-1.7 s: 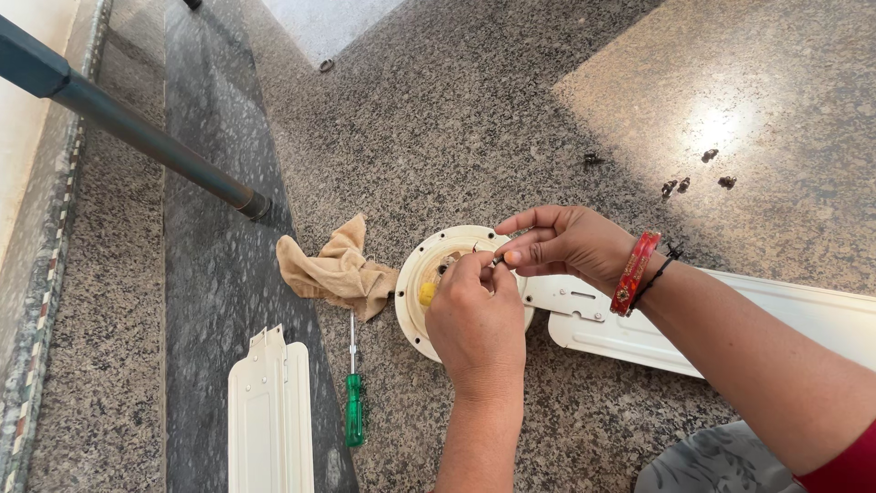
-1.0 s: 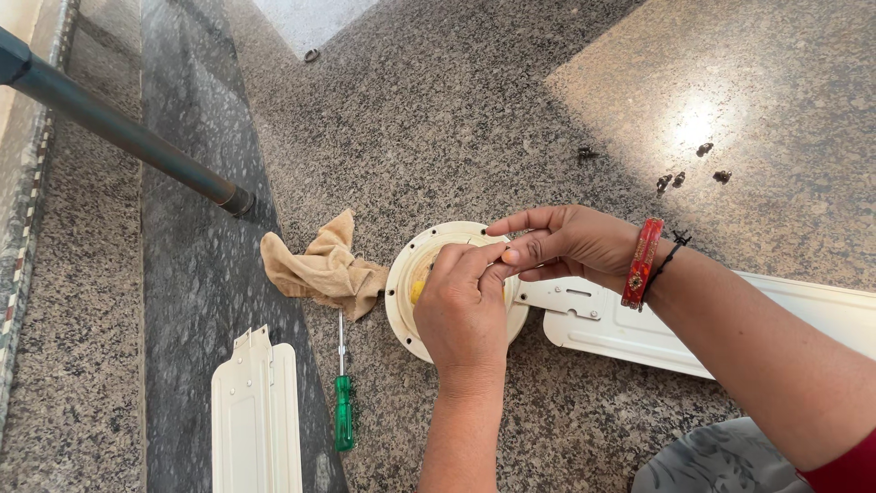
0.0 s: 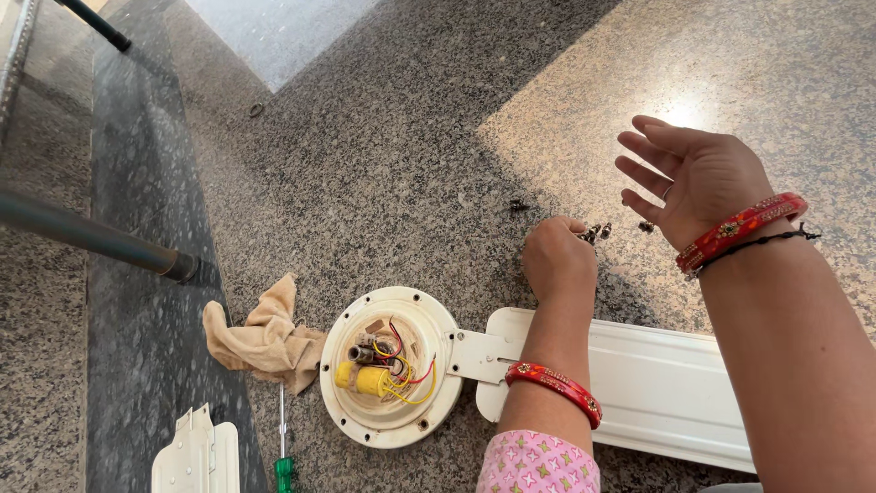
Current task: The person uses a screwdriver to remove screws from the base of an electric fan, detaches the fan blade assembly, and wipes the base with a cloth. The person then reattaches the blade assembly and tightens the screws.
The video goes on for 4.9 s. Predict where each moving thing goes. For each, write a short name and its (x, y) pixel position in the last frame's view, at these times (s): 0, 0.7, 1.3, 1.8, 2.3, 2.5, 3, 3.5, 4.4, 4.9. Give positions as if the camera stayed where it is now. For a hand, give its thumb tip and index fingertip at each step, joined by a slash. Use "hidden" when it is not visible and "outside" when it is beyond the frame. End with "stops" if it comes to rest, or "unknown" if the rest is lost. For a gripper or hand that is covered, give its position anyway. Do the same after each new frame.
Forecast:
white fan blade: (650, 390) (636, 392) (629, 376) (568, 443) outside outside outside outside outside outside
left hand: (569, 245)/(578, 230) (484, 380)/(494, 362) (533, 374)/(531, 363) (480, 376)/(479, 348) outside outside outside outside outside outside
right hand: (651, 127)/(634, 123) (558, 290)/(578, 278) (564, 263)/(567, 253) (508, 253)/(513, 242) (279, 375)/(298, 356) (201, 449)/(214, 434) outside outside outside outside

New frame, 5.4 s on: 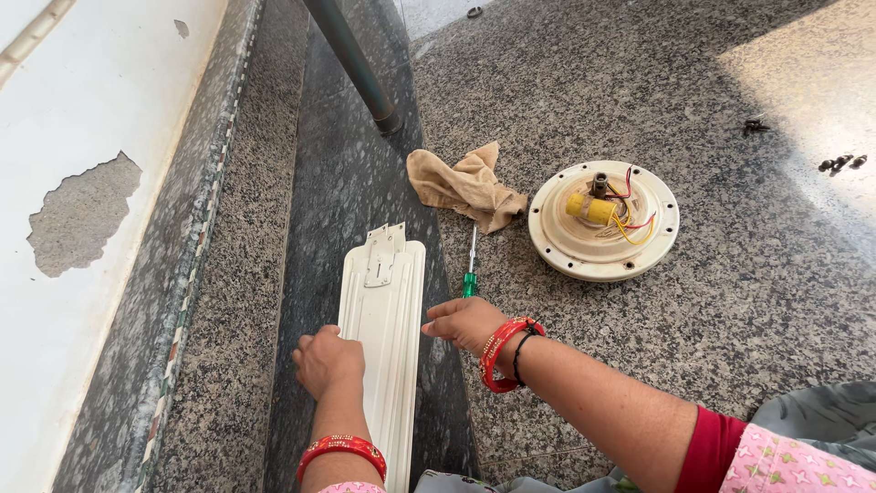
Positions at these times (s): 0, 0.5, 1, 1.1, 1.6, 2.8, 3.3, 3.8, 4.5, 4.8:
beige cloth: (465, 186) (465, 186) (480, 158) (481, 151) (593, 224) (616, 278) (616, 186) (620, 178) (556, 185) (556, 182)
left hand: (358, 343)/(335, 329) (507, 237)/(485, 209) (462, 169)/(445, 165) (456, 157)/(439, 156) (568, 190)/(547, 167) (597, 209)/(588, 214) (587, 190)/(572, 165) (592, 190)/(573, 165) (516, 177)/(477, 157) (546, 186)/(493, 161)
right hand: (427, 330)/(432, 316) (615, 185)/(604, 177) (641, 158)/(632, 154) (642, 155)/(632, 149) (579, 214)/(551, 212) (603, 253)/(595, 237) (605, 220)/(606, 217) (611, 219)/(608, 219) (704, 109)/(695, 97) (669, 209)/(681, 144)

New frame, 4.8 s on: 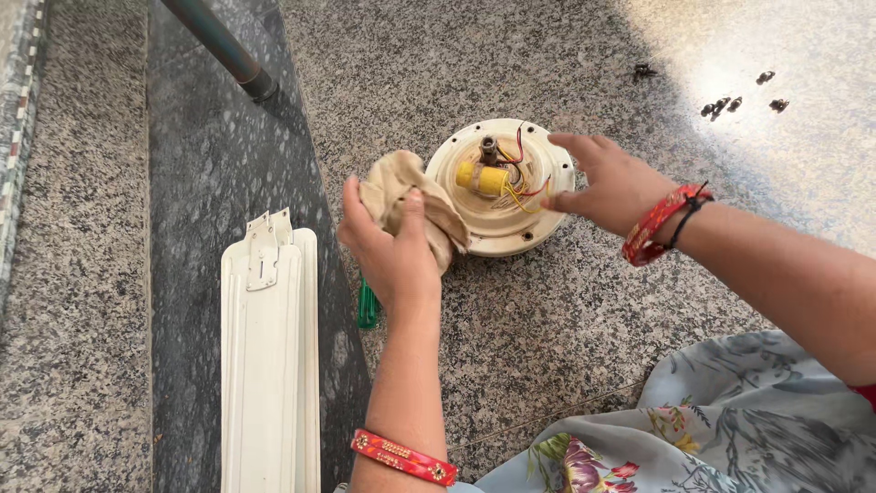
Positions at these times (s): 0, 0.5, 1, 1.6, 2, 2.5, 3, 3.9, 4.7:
beige cloth: (412, 205) (472, 206) (500, 217) (482, 214) (490, 213) (500, 221) (547, 309) (516, 273) (615, 283)
left hand: (414, 200)/(355, 176) (464, 217)/(433, 185) (500, 201)/(460, 168) (467, 188)/(434, 169) (469, 222)/(446, 205) (507, 231)/(484, 201) (500, 247)/(486, 222) (478, 220)/(497, 166) (608, 273)/(576, 228)
right hand: (543, 209)/(552, 135) (535, 201)/(523, 230) (519, 218)/(504, 208) (512, 209)/(494, 211) (535, 177)/(515, 193) (546, 165)/(522, 177) (519, 268)/(502, 230) (519, 195)/(500, 185) (622, 186)/(581, 185)

